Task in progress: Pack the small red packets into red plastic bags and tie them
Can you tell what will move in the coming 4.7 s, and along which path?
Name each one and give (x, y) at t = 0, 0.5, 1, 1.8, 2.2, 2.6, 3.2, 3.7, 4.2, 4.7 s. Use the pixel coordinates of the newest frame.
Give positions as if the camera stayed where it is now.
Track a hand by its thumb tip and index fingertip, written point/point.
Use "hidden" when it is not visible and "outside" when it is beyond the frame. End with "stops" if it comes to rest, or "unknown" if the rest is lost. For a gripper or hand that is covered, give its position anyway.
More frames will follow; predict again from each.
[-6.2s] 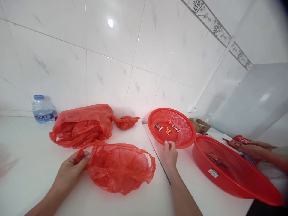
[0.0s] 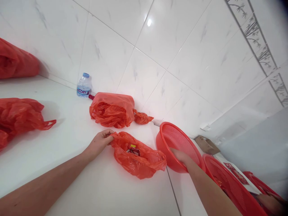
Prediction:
red plastic bag: (139, 156) (139, 156) (138, 156) (137, 157) (136, 157) (133, 157) (134, 155) (137, 155) (154, 165) (135, 171)
small red and yellow packets: hidden (173, 139) (142, 157) (142, 157) (142, 157) (142, 157) (142, 157) (142, 157) hidden hidden
left hand: (116, 137)/(117, 138) (116, 137)/(117, 138) (116, 137)/(117, 138) (116, 138)/(117, 138) (116, 138)/(117, 138) (116, 138)/(117, 138) (117, 136)/(116, 139) (122, 133)/(120, 133) (123, 105)/(119, 107) (90, 181)/(105, 146)

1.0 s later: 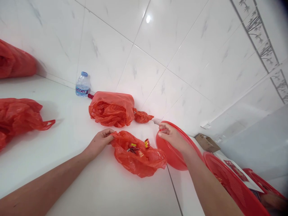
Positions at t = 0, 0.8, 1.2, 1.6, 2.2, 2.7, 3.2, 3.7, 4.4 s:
red plastic bag: (139, 155) (138, 156) (136, 156) (134, 156) (135, 154) (137, 154) (154, 165) (136, 170) (134, 146)
left hand: (116, 137)/(117, 138) (116, 137)/(117, 137) (116, 138)/(117, 137) (116, 138)/(117, 138) (117, 135)/(116, 138) (121, 132)/(119, 133) (122, 104)/(118, 106) (90, 181)/(105, 145) (127, 131)/(128, 130)
right hand: (160, 134)/(158, 126) (174, 159)/(167, 150) (152, 145)/(148, 142) (148, 147)/(143, 143) (150, 149)/(148, 143) (156, 164)/(153, 157) (199, 150)/(198, 138) (168, 190)/(166, 157) (149, 137)/(145, 136)

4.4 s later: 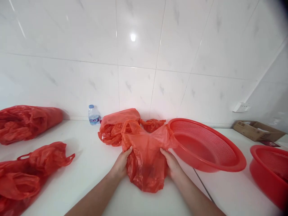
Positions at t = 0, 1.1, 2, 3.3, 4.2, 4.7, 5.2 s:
red plastic bag: (147, 161) (147, 174) (147, 183) (150, 186) (155, 181) (159, 183) (162, 182)
left hand: (134, 146)/(136, 144) (139, 155)/(140, 155) (147, 156)/(149, 157) (142, 157)/(140, 161) (147, 167)/(153, 169) (168, 215)/outside outside/(173, 191)
right hand: (160, 147)/(157, 147) (159, 150)/(161, 156) (149, 159)/(144, 156) (153, 158)/(151, 167) (159, 154)/(155, 151) (163, 152)/(159, 150) (161, 149)/(160, 146)

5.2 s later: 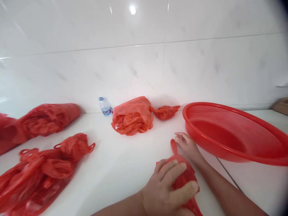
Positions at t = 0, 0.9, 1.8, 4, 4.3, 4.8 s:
red plastic bag: (180, 174) (115, 162) (79, 164) stops
red plastic bag: hidden hidden hidden hidden (162, 162) (167, 183)
left hand: outside/(194, 185) (101, 173)/(111, 163) (119, 148)/(122, 138) (141, 129)/(138, 122) (140, 133)/(140, 129) (157, 145)/(158, 137)
right hand: (176, 138)/(175, 134) (173, 143)/(171, 142) (174, 145)/(170, 145) unknown

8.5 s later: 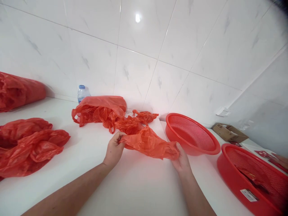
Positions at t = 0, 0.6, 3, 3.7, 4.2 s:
red plastic bag: (149, 145) (157, 155) (140, 161) (137, 160) (139, 158)
left hand: (126, 142)/(128, 138) (131, 144)/(132, 145) (129, 164)/(137, 157) (123, 144)/(121, 134) (120, 141)/(116, 149)
right hand: (176, 143)/(174, 145) (157, 180)/(151, 177) (154, 177)/(147, 155) (148, 164)/(144, 151) unknown

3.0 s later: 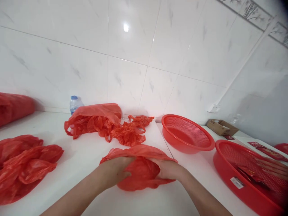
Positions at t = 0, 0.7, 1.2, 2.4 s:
left hand: (129, 172)/(136, 163) (121, 151)/(118, 141) (117, 149)/(114, 158) (121, 144)/(116, 157)
right hand: (155, 181)/(146, 160) (148, 169)/(142, 156) unknown

